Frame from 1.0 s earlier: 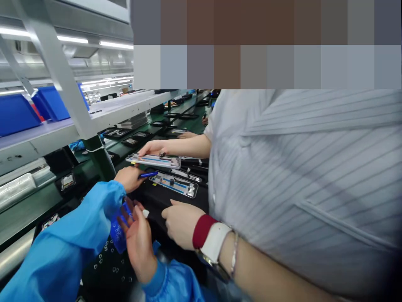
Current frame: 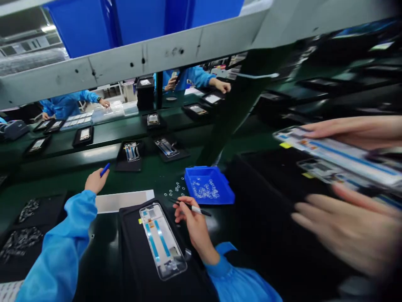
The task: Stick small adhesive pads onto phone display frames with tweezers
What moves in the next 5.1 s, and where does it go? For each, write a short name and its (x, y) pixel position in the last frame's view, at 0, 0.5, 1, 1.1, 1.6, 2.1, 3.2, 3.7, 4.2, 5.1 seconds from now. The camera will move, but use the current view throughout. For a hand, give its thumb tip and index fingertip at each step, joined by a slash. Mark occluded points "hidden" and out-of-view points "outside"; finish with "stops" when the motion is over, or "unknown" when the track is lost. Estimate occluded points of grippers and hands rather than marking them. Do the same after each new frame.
blue pen-shaped pressing tool: (104, 169) (119, 161) (115, 161) (109, 161) (109, 208) (115, 265) (119, 169) (100, 170) outside (147, 199)
black tweezers: (192, 207) (190, 209) (213, 213) (211, 221) (195, 248) (178, 247) (159, 193) (155, 195) (173, 178) (169, 179)
white adhesive pad backing sheet: (124, 201) (124, 201) (124, 201) (124, 201) (124, 201) (124, 201) (127, 203) (119, 208) (123, 206) (126, 198)
black tray with phone display frame: (130, 155) (130, 155) (129, 157) (127, 156) (164, 263) (150, 257) (150, 259) (150, 259) hidden hidden
black tray with phone display frame: (168, 148) (168, 148) (168, 148) (168, 148) (168, 148) (168, 148) (128, 163) (122, 164) (149, 257) (149, 257)
left hand: (108, 170)/(108, 174) (118, 166)/(115, 164) (118, 170)/(115, 168) (116, 171)/(113, 171) (117, 210)/(116, 207) (118, 260)/(115, 237) (119, 175)/(115, 173) (105, 179)/(103, 178) (99, 280)/(99, 253) (145, 196)/(152, 192)
right hand: (179, 202)/(180, 202) (182, 200)/(183, 201) (201, 202)/(194, 200) (198, 210)/(193, 204) (178, 240)/(184, 224) (167, 239)/(174, 224) (153, 191)/(150, 189) (156, 196)/(150, 193) (167, 175)/(161, 175) (157, 177)/(163, 181)

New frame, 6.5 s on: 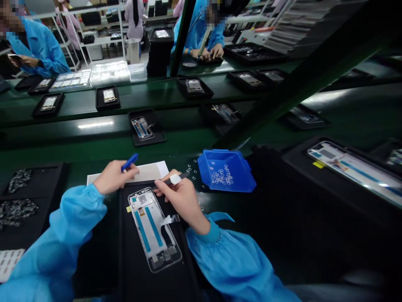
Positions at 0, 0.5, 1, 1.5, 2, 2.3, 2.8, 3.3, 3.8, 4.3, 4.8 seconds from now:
blue pen-shaped pressing tool: (129, 162) (140, 183) (140, 183) (145, 187) (146, 186) (146, 186) (111, 205) (52, 200) (83, 129) (99, 139) (101, 279)
black tweezers: (171, 180) (165, 179) (166, 179) (166, 180) (167, 181) (166, 183) (192, 188) (193, 195) (194, 204) (180, 201) (193, 208)
black tray with phone display frame: (154, 237) (154, 237) (154, 237) (154, 237) (154, 237) (154, 237) (155, 238) (104, 197) (83, 131) (75, 133) (75, 133)
black tray with phone display frame: (146, 128) (146, 128) (146, 128) (146, 128) (146, 128) (146, 128) (146, 128) (146, 128) (146, 128) (127, 134) (158, 253)
left hand: (138, 168)/(136, 172) (140, 186)/(138, 192) (140, 187)/(136, 193) (142, 188)/(137, 191) (142, 189)/(137, 191) (141, 189)/(136, 191) (122, 204)/(121, 195) (76, 197)/(75, 184) (91, 136)/(87, 137) (109, 148)/(108, 150) (111, 267)/(110, 255)
right hand: (155, 180)/(163, 185) (151, 180)/(155, 185) (150, 180)/(155, 186) (152, 182)/(155, 186) (152, 183)/(157, 187) (152, 184)/(155, 191) (185, 183)/(186, 189) (194, 189)/(181, 183) (184, 192)/(178, 184) (166, 199)/(172, 182) (182, 200)/(184, 187)

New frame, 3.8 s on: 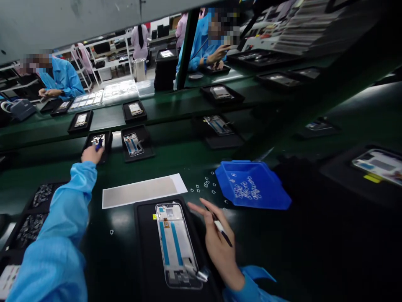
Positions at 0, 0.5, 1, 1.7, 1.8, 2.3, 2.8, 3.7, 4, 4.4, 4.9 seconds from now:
blue pen-shaped pressing tool: (99, 145) (114, 155) outside (100, 225) (96, 226) (93, 235) (95, 226) (110, 262) (106, 274) (84, 291) (94, 268)
black tweezers: (218, 225) (202, 220) (218, 229) (143, 219) (134, 219) (116, 219) (127, 213) (146, 223) (147, 223) (150, 220) (159, 219)
black tray with phone display frame: (98, 146) (90, 148) stops
black tray with phone display frame: (136, 143) (142, 150) (183, 285) (175, 273) stops
left hand: (106, 151)/(102, 152) (123, 162)/(122, 165) (130, 294)/(128, 280) (108, 224)/(107, 225) (109, 223)/(108, 224) (108, 225)/(114, 231) (104, 226)/(106, 225) (130, 239)/(129, 239) (119, 253)/(125, 241) outside/(112, 273) (104, 248)/(112, 253)
right hand: (205, 210)/(198, 201) (186, 217)/(190, 198) (204, 219)/(204, 205) (136, 227)/(123, 219) (132, 226)/(116, 219) (122, 226)/(105, 220) (117, 229)/(110, 212) (131, 244)/(127, 220) (134, 247)/(129, 222) (132, 241)/(133, 217) (136, 231)/(141, 211)

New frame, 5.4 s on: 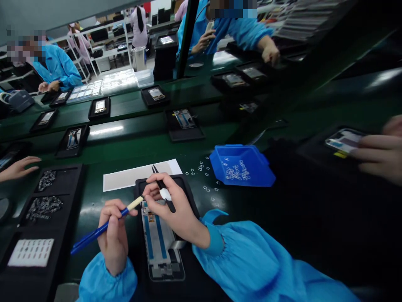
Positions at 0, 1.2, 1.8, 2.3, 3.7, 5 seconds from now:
blue pen-shaped pressing tool: (107, 226) (141, 197) (151, 196) (152, 192) (168, 173) (144, 181)
black tweezers: (163, 189) (176, 197) (176, 197) (174, 196) (184, 155) (189, 192)
left hand: (114, 212)/(121, 217) (152, 198)/(150, 195) (162, 196)/(160, 193) (162, 194)/(161, 192) (160, 167)/(172, 171) (153, 183)/(151, 188)
right hand: (145, 198)/(148, 185) (172, 197)/(161, 189) (173, 197)/(162, 189) (173, 197)/(162, 189) (178, 156)/(180, 158) (171, 189)/(178, 195)

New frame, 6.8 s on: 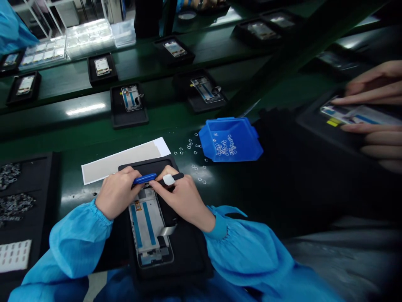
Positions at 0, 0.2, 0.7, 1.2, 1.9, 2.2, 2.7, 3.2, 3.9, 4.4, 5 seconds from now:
blue pen-shaped pressing tool: (144, 179) (142, 180) (83, 244) (54, 124) (81, 173) (116, 282) (149, 151) (152, 160) (136, 138) (149, 155) (152, 156)
black tweezers: (168, 180) (167, 179) (210, 192) (202, 189) (215, 182) (215, 171) (177, 136) (174, 140) (196, 158) (188, 158) (187, 157)
black tray with phone display frame: (160, 225) (160, 225) (138, 218) (72, 117) (61, 116) stops
black tray with phone display frame: (129, 103) (129, 103) (129, 103) (129, 103) (139, 167) (165, 227) (165, 214) stops
left hand: (141, 182)/(139, 182) (137, 182)/(138, 180) (103, 234)/(103, 213) (75, 117)/(70, 123) (105, 177)/(98, 158) (127, 271)/(118, 241) (145, 151)/(154, 148) (145, 155)/(157, 152) (147, 145)/(146, 145) (154, 162)/(152, 165) (155, 163)/(151, 166)
right hand: (151, 180)/(159, 189) (154, 179)/(161, 186) (206, 185)/(193, 186) (193, 182)/(186, 180) (213, 175)/(203, 172) (212, 163)/(204, 162) (164, 134)/(168, 139) (165, 140)/(170, 144) (176, 153)/(183, 161) (170, 156)/(176, 162) (169, 156)/(176, 162)

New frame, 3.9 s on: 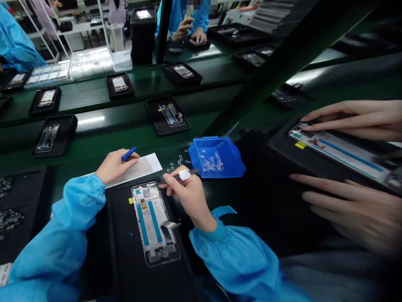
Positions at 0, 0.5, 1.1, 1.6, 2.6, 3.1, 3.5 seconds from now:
blue pen-shaped pressing tool: (129, 154) (140, 171) (143, 172) (150, 177) (124, 193) (46, 244) (62, 132)
black tweezers: (181, 176) (175, 176) (174, 175) (174, 176) (189, 183) (188, 204) (197, 207)
black tray with phone display frame: (151, 235) (151, 235) (151, 235) (151, 235) (151, 235) (118, 231) (88, 127)
left hand: (139, 161)/(138, 161) (144, 178)/(143, 181) (146, 179)/(141, 182) (146, 182)/(143, 181) (129, 193)/(127, 187) (74, 233)/(75, 207) (79, 135)/(75, 135)
right hand: (163, 171)/(170, 178) (157, 173)/(164, 179) (157, 173)/(164, 179) (158, 173)/(165, 180) (179, 179)/(182, 186) (194, 198)/(178, 197) (186, 197)/(180, 186)

